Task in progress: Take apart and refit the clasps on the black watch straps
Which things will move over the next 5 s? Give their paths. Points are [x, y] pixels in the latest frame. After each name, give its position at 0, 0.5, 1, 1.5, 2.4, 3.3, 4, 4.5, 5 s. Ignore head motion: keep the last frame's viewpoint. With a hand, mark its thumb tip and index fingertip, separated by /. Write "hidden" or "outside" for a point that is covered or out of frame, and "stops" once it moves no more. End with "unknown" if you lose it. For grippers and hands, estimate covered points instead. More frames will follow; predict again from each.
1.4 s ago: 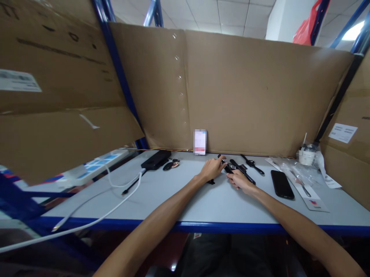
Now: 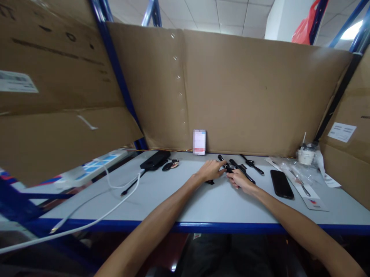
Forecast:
black strap watch: [227, 166] [228, 167] [240, 152] [245, 160] [244, 167] hidden hidden hidden hidden
left hand: [225, 169]/[225, 166] [221, 164]/[219, 169] [220, 166]/[218, 171] [220, 167]/[218, 171] [223, 164]/[219, 168] [228, 165]/[225, 167] [227, 160]/[226, 171] [227, 167]/[227, 168] [225, 168]/[225, 168]
right hand: [227, 174]/[228, 177] [231, 176]/[230, 178] [243, 158]/[242, 163] [247, 164]/[249, 169] [254, 169]/[257, 172] [228, 173]/[230, 177] stops

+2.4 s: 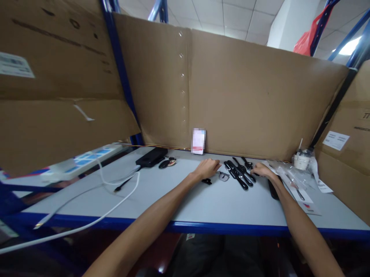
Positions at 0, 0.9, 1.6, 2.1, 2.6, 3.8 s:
left hand: [221, 165]/[217, 168] [226, 166]/[223, 168] [225, 162]/[223, 172] [225, 168]/[224, 169] [223, 169]/[223, 169] [221, 171]/[223, 166]
right hand: [251, 172]/[254, 175] [226, 174]/[228, 178] stops

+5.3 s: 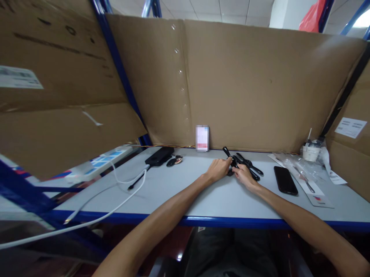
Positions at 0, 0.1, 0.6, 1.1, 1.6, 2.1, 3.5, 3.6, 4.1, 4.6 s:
black strap watch: [232, 161] [233, 161] [232, 162] [232, 162] [231, 162] [234, 161] [243, 152] [238, 158] [247, 150] [250, 158]

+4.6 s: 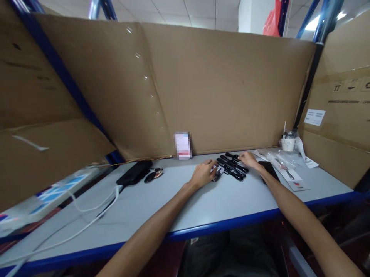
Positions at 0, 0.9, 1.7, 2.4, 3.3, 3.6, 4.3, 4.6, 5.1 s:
black strap watch: hidden hidden hidden [230, 168] [236, 146] [236, 147] [230, 162] [229, 165] [233, 164]
left hand: [216, 168]/[218, 167] [220, 175]/[223, 174] [220, 175]/[224, 173] [220, 173]/[221, 169] [223, 174]/[222, 174] [232, 180]/[235, 174] [224, 175]/[228, 172] [221, 173]/[223, 172] [221, 173]/[223, 171]
right hand: [239, 159]/[240, 162] [237, 171]/[236, 170] [237, 169]/[236, 168] [234, 175]/[234, 175] [236, 150]/[238, 154] [237, 151]/[238, 156] [231, 164]/[234, 169] [233, 172]/[235, 170] [238, 169]/[240, 167]

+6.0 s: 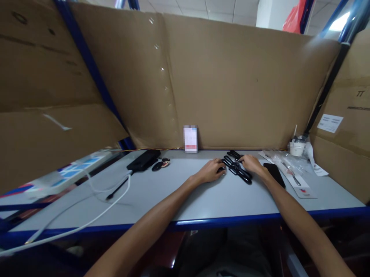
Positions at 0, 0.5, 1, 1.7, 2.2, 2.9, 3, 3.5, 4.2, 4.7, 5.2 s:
black strap watch: hidden hidden hidden hidden hidden hidden hidden hidden [246, 158] [247, 157] [247, 150]
left hand: [225, 171]/[227, 169] [225, 171]/[226, 169] [225, 170]/[227, 170] [215, 157]/[218, 158] [222, 163]/[225, 161] [226, 171]/[223, 173] [225, 170]/[222, 172] [225, 170]/[223, 172] [217, 160]/[217, 162] [206, 165]/[207, 166] [217, 165]/[210, 164]
right hand: [244, 162]/[240, 162] [244, 165]/[236, 161] [246, 168]/[245, 164] [239, 160]/[241, 163] [244, 155]/[242, 156] [252, 160]/[250, 158] [248, 159]/[249, 157] [236, 172]/[240, 165] [250, 158]/[253, 158] [252, 163]/[253, 163] [249, 155]/[251, 155]

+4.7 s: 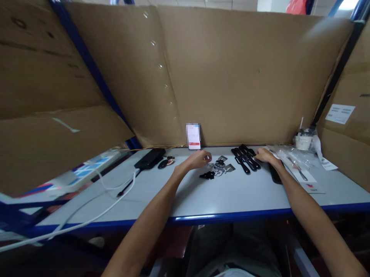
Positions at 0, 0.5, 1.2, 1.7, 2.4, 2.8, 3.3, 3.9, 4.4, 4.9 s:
black strap watch: [251, 152] [251, 146] [244, 135] [242, 139] [234, 146] [231, 149] [229, 150] stops
left hand: [210, 161]/[211, 162] [221, 162]/[214, 161] [233, 172]/[227, 166] [229, 168]/[231, 168] [225, 151]/[219, 153] [227, 153]/[222, 154] [230, 154]/[224, 155] [228, 154]/[224, 155] stops
right hand: [256, 159]/[257, 159] [253, 150]/[255, 151] [247, 142]/[247, 148] [241, 144]/[246, 150] [231, 148]/[236, 157] [227, 151]/[232, 160] [226, 151]/[231, 161] [228, 151]/[231, 160] stops

